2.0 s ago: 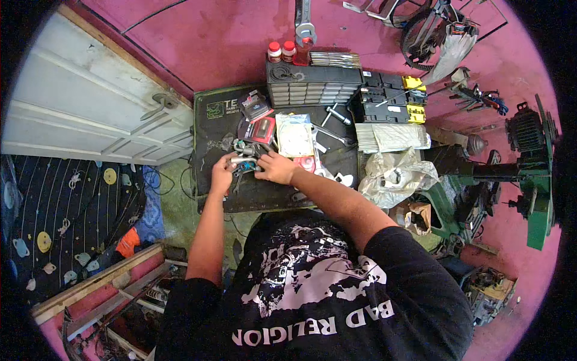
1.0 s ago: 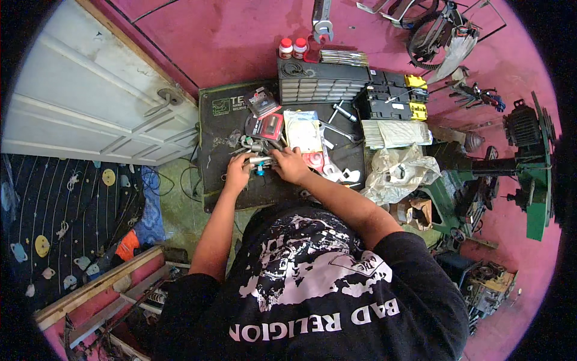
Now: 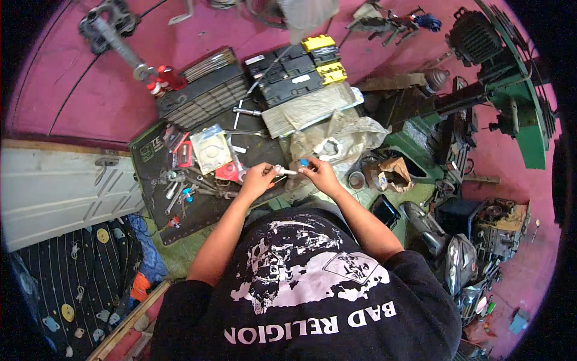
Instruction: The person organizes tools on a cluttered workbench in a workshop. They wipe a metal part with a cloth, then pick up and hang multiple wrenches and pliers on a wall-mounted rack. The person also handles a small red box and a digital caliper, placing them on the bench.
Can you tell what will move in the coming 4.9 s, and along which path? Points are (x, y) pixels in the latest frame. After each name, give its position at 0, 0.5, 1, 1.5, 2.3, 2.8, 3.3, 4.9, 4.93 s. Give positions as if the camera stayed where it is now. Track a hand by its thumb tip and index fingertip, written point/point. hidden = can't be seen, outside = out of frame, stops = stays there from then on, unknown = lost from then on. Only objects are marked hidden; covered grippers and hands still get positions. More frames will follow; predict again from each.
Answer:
silver pipe fitting with blue cap: (290, 170) (327, 153) (320, 152) (318, 152) (324, 146) stops
red metal valve fitting: (174, 221) (174, 221) (174, 221) (174, 221) (174, 221) (175, 224) (180, 227) (336, 152) (336, 151)
left hand: (278, 169)/(275, 171) (319, 157)/(312, 152) (314, 159)/(305, 156) (310, 160)/(304, 152) (211, 202)/(208, 198) (176, 225)/(169, 217) (186, 228)/(178, 222) (326, 159)/(326, 151) (325, 158)/(326, 151)
right hand: (299, 171)/(302, 160) (332, 149)/(337, 143) (325, 149)/(329, 140) (327, 150)/(330, 141) (236, 177)/(232, 171) (191, 198)/(186, 196) (187, 219)/(187, 214) (333, 154)/(335, 151) (332, 154)/(335, 151)

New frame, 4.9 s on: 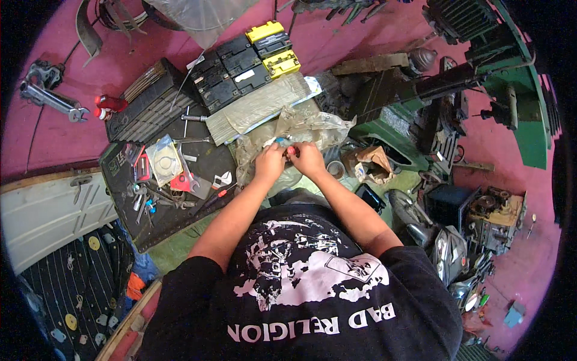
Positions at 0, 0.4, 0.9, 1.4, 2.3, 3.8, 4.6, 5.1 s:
curved silver pipe fitting: hidden hidden hidden hidden (142, 188) (297, 139) stops
left hand: (283, 158)/(284, 150) (280, 159)/(280, 150) (232, 180)/(231, 173) (207, 195)/(206, 189) (145, 196)/(141, 185) (288, 149)/(283, 139) (286, 155)/(285, 146) (201, 184)/(200, 178)
right hand: (290, 154)/(294, 149) (285, 158)/(291, 149) (290, 156)/(292, 148) (285, 153)/(286, 148) (159, 191)/(153, 182) (306, 146)/(310, 141) (308, 150)/(312, 143) (254, 163)/(247, 154)

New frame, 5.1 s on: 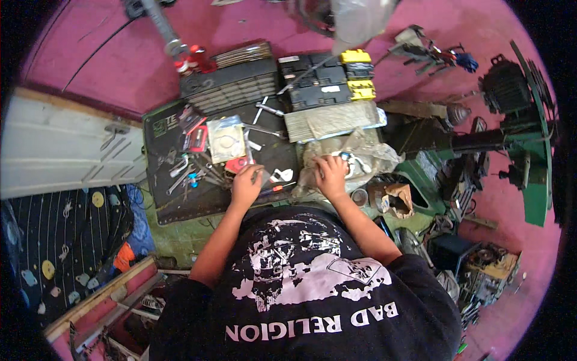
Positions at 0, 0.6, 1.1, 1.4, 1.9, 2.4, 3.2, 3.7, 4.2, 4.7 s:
blue metal valve fitting: (193, 180) (193, 180) (195, 182) (205, 184) (225, 188) (350, 177) (355, 169) stops
left hand: (261, 172)/(261, 167) (195, 187)/(188, 177) (203, 185)/(198, 176) (205, 187)/(201, 179) (232, 187)/(226, 186) (344, 185)/(346, 166) (349, 181)/(350, 167) (245, 166)/(243, 160) (181, 176)/(178, 165) (185, 179)/(182, 173)
right hand: (317, 168)/(315, 158) (215, 186)/(203, 171) (207, 181)/(207, 176) (209, 187)/(208, 182) (236, 201)/(230, 182) (347, 187)/(353, 168) (355, 175)/(356, 158) (281, 171)/(274, 159) (197, 164)/(190, 160) (199, 167)/(197, 165)

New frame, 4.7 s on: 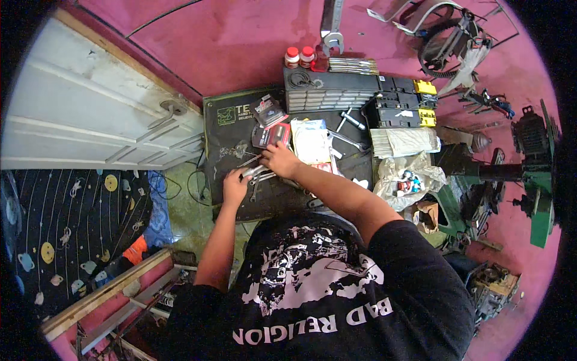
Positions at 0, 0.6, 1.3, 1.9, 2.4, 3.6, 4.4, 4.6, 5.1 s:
bent silver pipe with green cap: (255, 170) (337, 190) (394, 193) (387, 187) (394, 187) stops
gasket in clear and yellow packet: (310, 142) (310, 142) (310, 142) (310, 142) (310, 142) (304, 143) (210, 157) (235, 158) (235, 158)
small clear packet with yellow label: hidden hidden hidden hidden hidden hidden (305, 131) (303, 126) (330, 125)
large silver open-end wrench: (334, 168) (334, 168) (334, 168) (334, 168) (334, 168) (355, 156) (356, 161) stops
left hand: (249, 176)/(246, 169) (322, 188)/(320, 193) (382, 192)/(377, 185) (377, 183)/(368, 179) (376, 187)/(370, 180) (294, 163)/(296, 149) (232, 166)/(207, 156) (275, 161)/(263, 132) (279, 148)/(276, 127)
right hand: (268, 166)/(266, 163) (340, 201)/(339, 187) (398, 202)/(397, 200) (391, 190)/(394, 199) (397, 183)/(400, 187) (342, 185)/(345, 160) (317, 153)/(314, 134) (307, 139)/(299, 124) (330, 136)/(330, 121)

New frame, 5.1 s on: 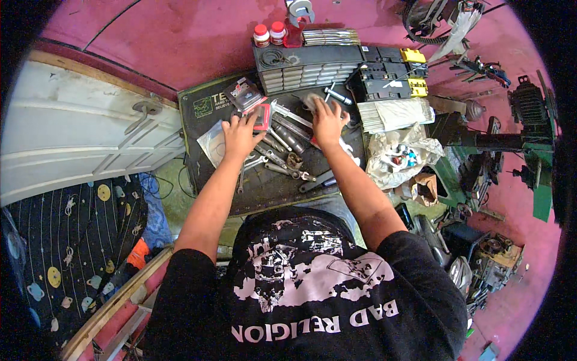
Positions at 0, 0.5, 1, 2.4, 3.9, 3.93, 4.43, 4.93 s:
red and black blister pack: (258, 117) (237, 110) (238, 118) stops
small clear packet with yellow label: (315, 103) (314, 116) stops
crumpled translucent plastic bag: (400, 157) (400, 157) (400, 157) (402, 149) (394, 150) (393, 150) (380, 151) (380, 153)
short metal hose fitting: (303, 175) (303, 175) (298, 171) (406, 154) hidden hidden hidden hidden
left hand: (262, 133)/(256, 111) (245, 124)/(235, 112) (297, 173)/(287, 150) (399, 159)/(397, 147) (371, 150)/(364, 157) (372, 150)/(364, 157) (366, 154)/(359, 160) (361, 157)/(355, 157)
right hand: (316, 115)/(314, 99) (305, 156)/(303, 140) (296, 175)/(295, 153) (404, 162)/(403, 157) (389, 159)/(390, 159) (386, 160)/(386, 160) (369, 167)/(367, 163) (370, 168)/(371, 159)

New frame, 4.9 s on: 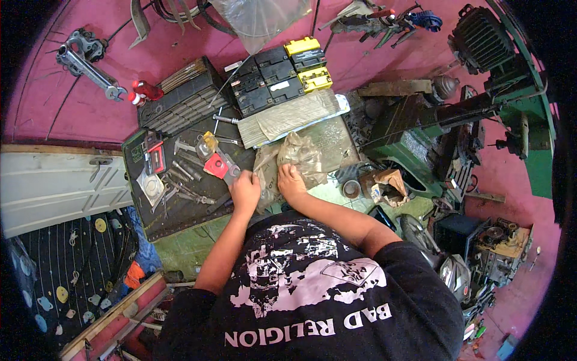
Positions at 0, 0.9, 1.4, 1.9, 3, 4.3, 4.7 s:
crumpled translucent plastic bag: (288, 162) (293, 166) (293, 168) (308, 160) stops
left hand: (256, 173)/(251, 174) (278, 161)/(277, 160) (276, 158)/(274, 157) (291, 153)/(290, 155) (287, 140)/(281, 142) (292, 160)/(284, 169) (291, 157)/(285, 165)
right hand: (284, 181)/(286, 171) (296, 187)/(294, 183) (297, 183)/(296, 163) (309, 173)/(322, 142) (299, 163)/(296, 150) (302, 159)/(300, 138) (301, 155)/(294, 147)

